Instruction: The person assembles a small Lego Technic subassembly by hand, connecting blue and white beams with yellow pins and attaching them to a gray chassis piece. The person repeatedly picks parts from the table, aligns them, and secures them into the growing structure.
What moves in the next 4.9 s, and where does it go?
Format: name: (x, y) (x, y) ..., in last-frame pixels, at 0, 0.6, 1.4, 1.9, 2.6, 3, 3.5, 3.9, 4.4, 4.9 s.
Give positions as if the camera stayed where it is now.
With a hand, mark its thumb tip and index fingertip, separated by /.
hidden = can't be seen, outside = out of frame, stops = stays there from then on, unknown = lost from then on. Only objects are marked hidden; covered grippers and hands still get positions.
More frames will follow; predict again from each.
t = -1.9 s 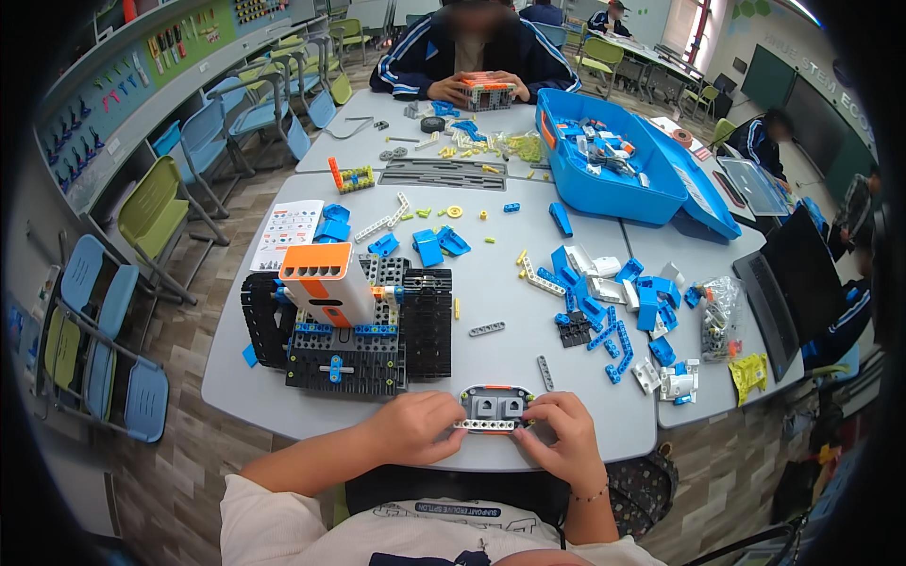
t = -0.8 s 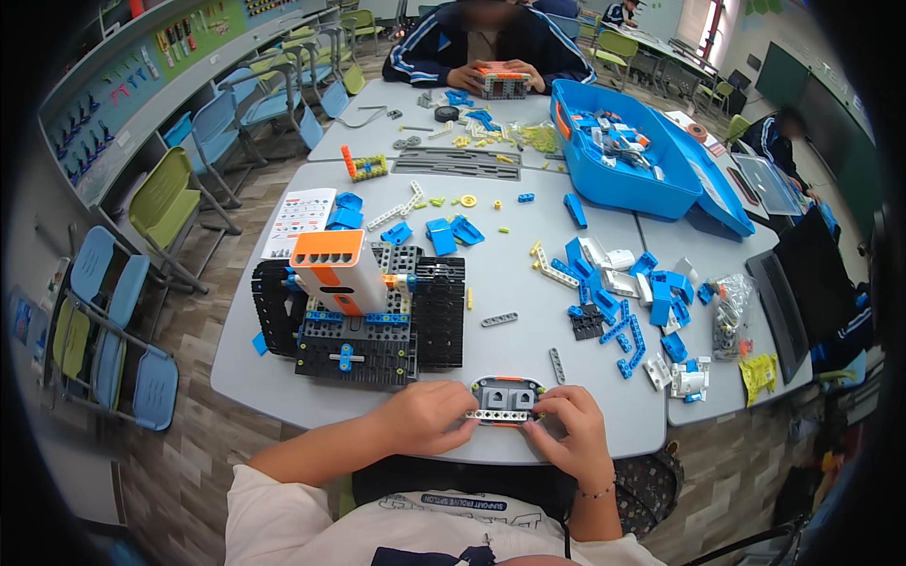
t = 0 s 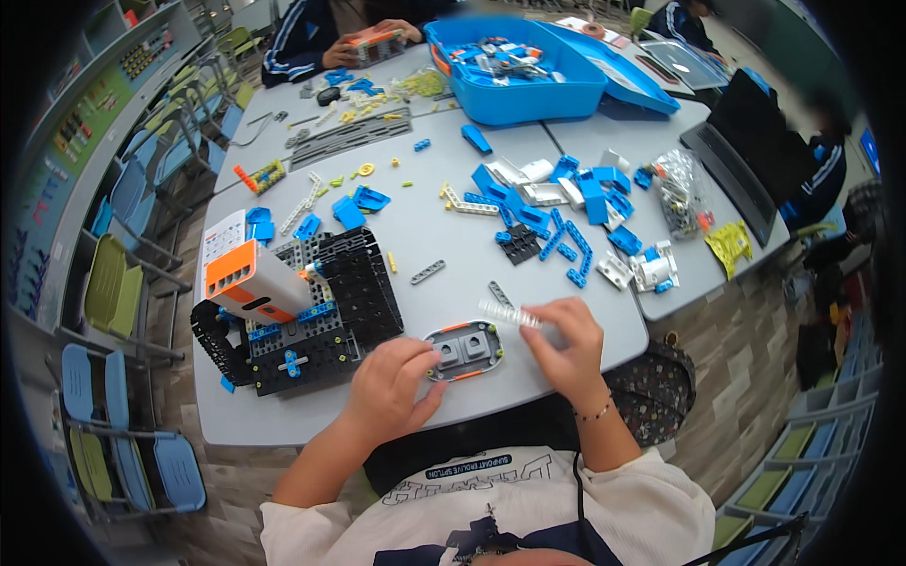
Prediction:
long white straight beam: (510, 314) (534, 292) stops
blue bent beam: (585, 250) (546, 298) (477, 374) (453, 367) stops
left hand: (440, 383)/(438, 360) (433, 389)/(428, 358) (440, 398)/(430, 371) (429, 384)/(418, 372) (416, 378)/(410, 362) (416, 379)/(413, 361) (416, 382)/(415, 361) (423, 383)/(421, 366) stops
right hand: (521, 333)/(523, 314) (584, 252)/(594, 245) (506, 377)/(508, 370) (498, 378)/(501, 354) (482, 389)/(488, 379) (480, 387)/(486, 377) (483, 387)/(486, 376) (482, 388)/(487, 377) (479, 387)/(481, 372) (481, 386)/(474, 368)

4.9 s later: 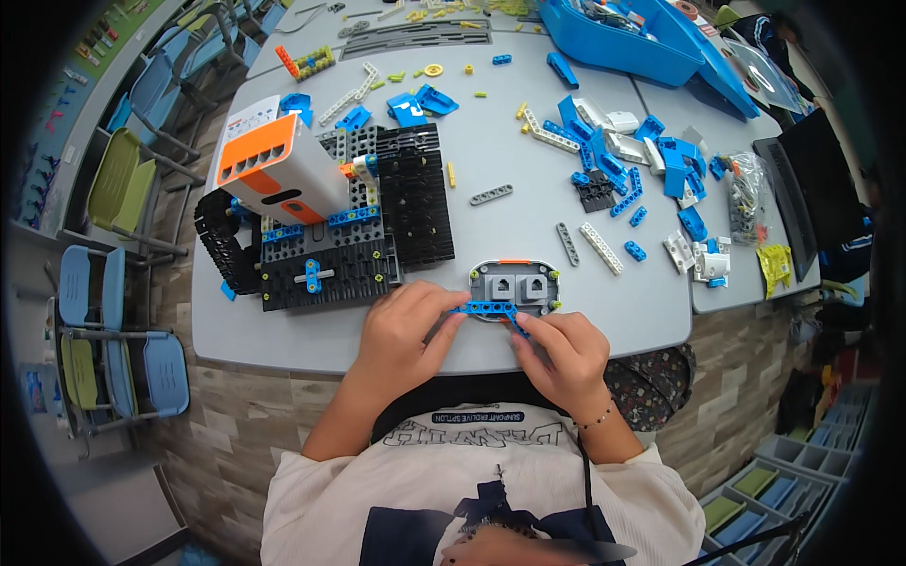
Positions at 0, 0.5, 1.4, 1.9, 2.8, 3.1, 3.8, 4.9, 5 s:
blue bent beam: (497, 308) (497, 307) (498, 305) (495, 305) (500, 313) (499, 316) (508, 333) (530, 332) (535, 331)
left hand: (459, 317)/(464, 299) (459, 319)/(457, 303) (459, 319)/(456, 310) (462, 319)/(460, 299) (473, 332)/(469, 314) (477, 334)/(475, 315) (483, 346)/(481, 332) (490, 342)/(490, 328) (491, 345)/(488, 332)
right hand: (518, 336)/(520, 316) (522, 338)/(523, 318) (523, 337)/(522, 318) (524, 336)/(525, 316) (527, 334)/(532, 310) (527, 335)/(533, 314) (534, 349)/(535, 345) (541, 330)/(553, 319) (547, 332)/(559, 321)

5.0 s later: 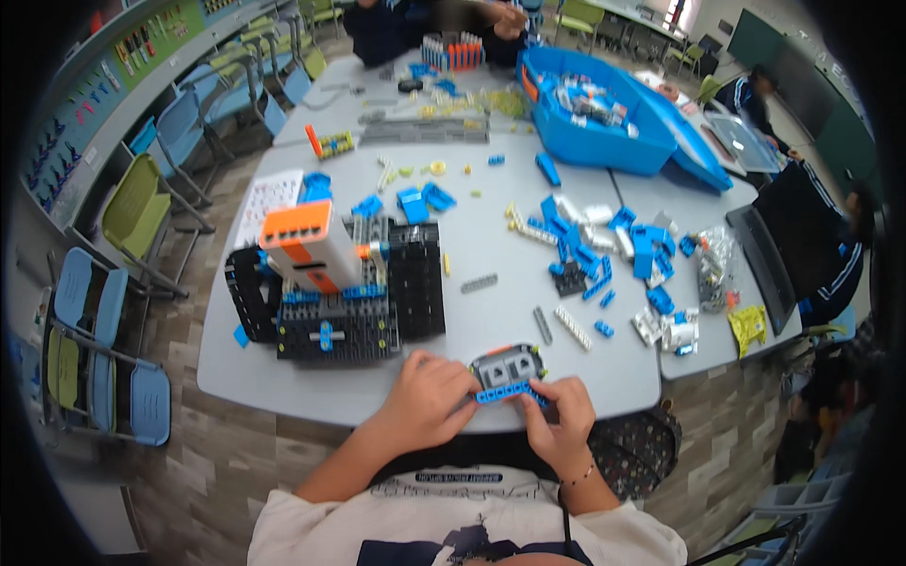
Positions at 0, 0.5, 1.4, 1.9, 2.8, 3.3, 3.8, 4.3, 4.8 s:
blue bent beam: (511, 391) (508, 384) (511, 388) (637, 333) hidden hidden (623, 334) stops
short blue beam: (603, 328) (603, 328) (603, 328) (603, 328) (604, 318) (612, 317) (508, 411) (463, 415) (480, 415)
left hand: (473, 406)/(472, 393) (475, 399)/(471, 388) (468, 403)/(468, 392) (461, 391)/(463, 384) (461, 388)/(463, 382) (471, 390)/(471, 382) (480, 417)/(488, 390) (465, 423)/(465, 406) (484, 426)/(480, 412)
right hand: (524, 395)/(534, 384) (529, 396)/(517, 379) (531, 397)/(527, 380) (640, 343)/(649, 335) (602, 335)/(606, 320) (607, 331)/(608, 322) (509, 423)/(511, 384) (489, 293)/(478, 253) (413, 175)/(410, 173)

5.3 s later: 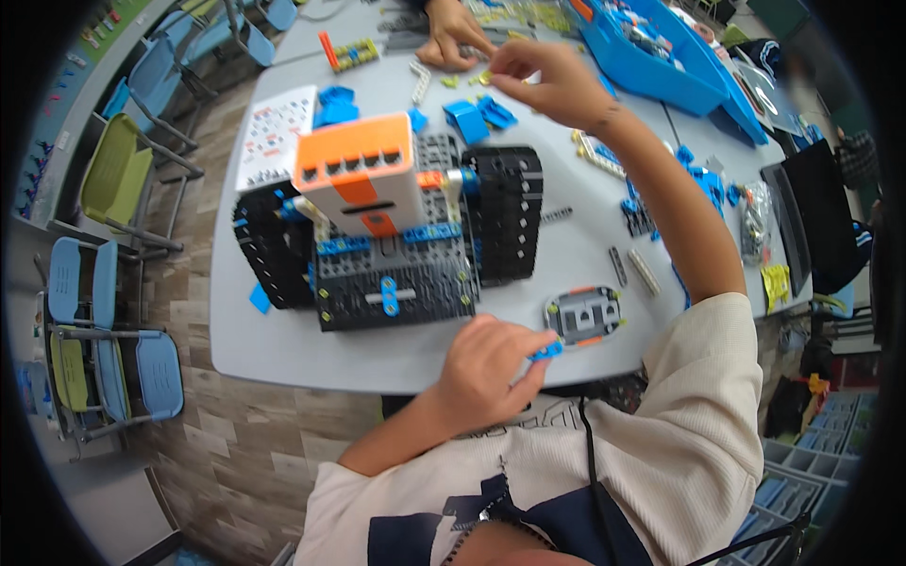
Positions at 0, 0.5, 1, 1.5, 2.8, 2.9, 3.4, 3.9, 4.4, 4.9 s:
long white straight beam: (643, 272) (643, 272) (643, 272) (643, 272) (643, 272) (643, 272) (648, 296) (589, 372) (605, 371) (599, 381)
short blue beam: (546, 351) (542, 343) (577, 368) (582, 375) (590, 389) (582, 381) (542, 387) (557, 384) (540, 372) (540, 376)
yellow-green pin: (501, 175) (598, 346) (606, 371) (607, 375) (611, 385) (603, 377) (563, 374) (583, 384) (567, 376) (565, 381)
left hand: (539, 356)/(548, 335) (536, 346)/(547, 326) (569, 371)/(580, 353) (576, 381)/(589, 362) (579, 388)/(592, 375) (573, 383)/(585, 369) (544, 387)/(544, 378) (558, 388)/(557, 373) (549, 380)/(545, 367) (547, 382)/(541, 375)
right hand: (492, 86)/(493, 79) (599, 345)/(600, 327) (601, 370)/(606, 360) (602, 372)/(610, 365) (614, 371)/(623, 352) (632, 335)/(642, 307) (650, 314)/(656, 299) (592, 381)/(592, 362) (613, 375)/(616, 359) (608, 385)/(614, 371)

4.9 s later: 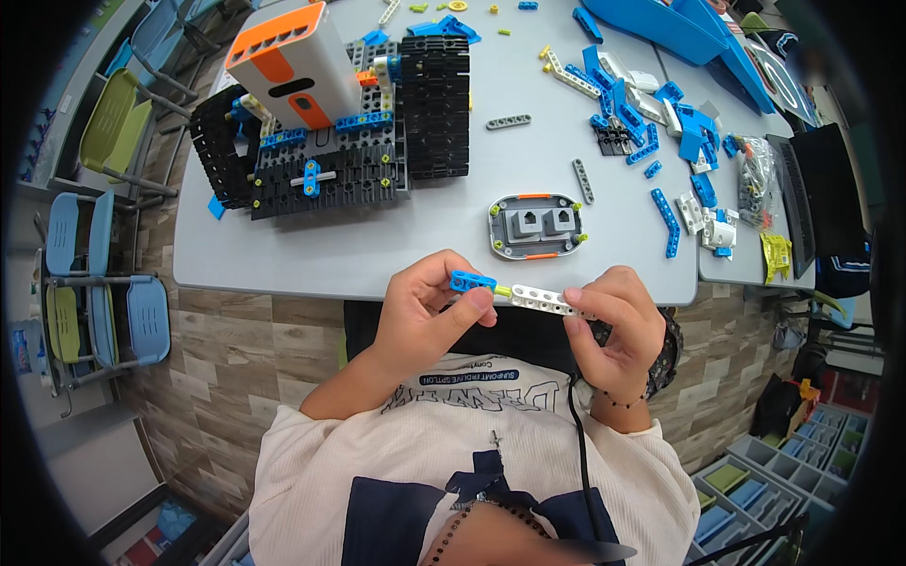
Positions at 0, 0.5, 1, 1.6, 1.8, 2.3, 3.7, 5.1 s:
long white straight beam: (549, 301) (547, 310) (539, 324) (549, 302) (560, 271) (559, 245) (564, 256) (574, 312)
short blue beam: (473, 283) (473, 297) (483, 314) (481, 303) (498, 272) (505, 248) (504, 266) (459, 325)
yellow-green pin: (503, 291) (503, 304) (509, 320) (509, 302) (524, 272) (528, 247) (528, 263) (493, 322)
left hand: (485, 295)/(482, 291) (488, 308)/(481, 309) (497, 328)/(487, 324) (508, 319)/(515, 288) (496, 283)/(503, 260) (493, 261)/(495, 239) (490, 279)/(496, 253) (455, 336)/(449, 313)
right hand: (567, 317)/(569, 294) (562, 322)/(566, 300) (556, 326)/(558, 313) (558, 316)/(564, 286) (575, 284)/(581, 257) (583, 252)/(588, 229) (580, 270)/(589, 239) (546, 335)/(542, 312)

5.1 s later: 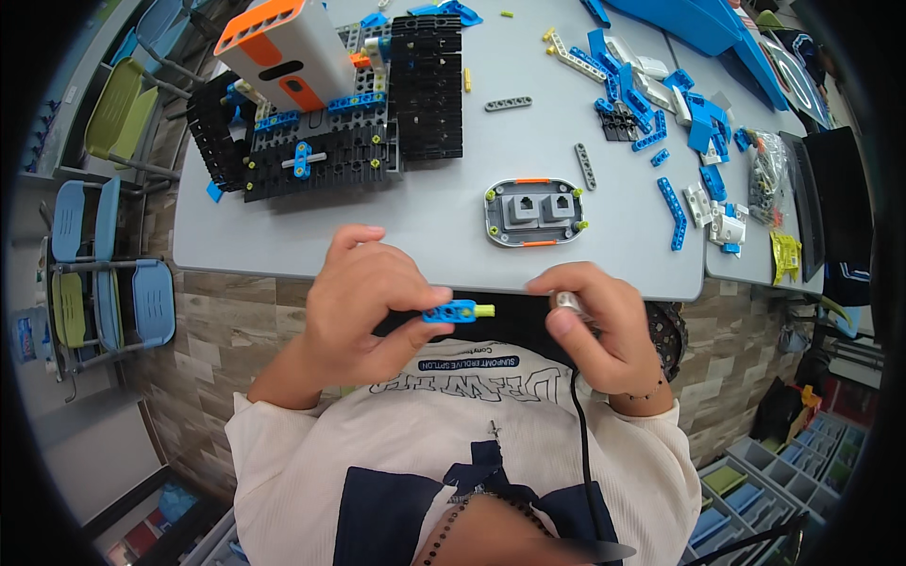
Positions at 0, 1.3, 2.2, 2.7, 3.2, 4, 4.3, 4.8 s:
short blue beam: (449, 311) (537, 344) hidden hidden hidden hidden hidden hidden
yellow-green pin: (484, 310) hidden (651, 211) (644, 209) (632, 231) (527, 351) (515, 354) (506, 339)
small blue connector: hidden outside outside outside (653, 150) (513, 353) (502, 355) (496, 337)
left hand: (445, 323)/(438, 299) (509, 329)/(484, 322) (433, 16)/(406, 13) outside (541, 186)/(585, 162) (477, 342)/(508, 337) (467, 345)/(494, 341) (462, 331)/(483, 318)
right hand: (540, 325)/(537, 301) (537, 344)/(549, 358) (650, 211)/(636, 241) (648, 210)/(632, 243) (622, 244)/(621, 258) (517, 365)/(551, 372) (512, 368)/(549, 375) (504, 353)/(538, 363)

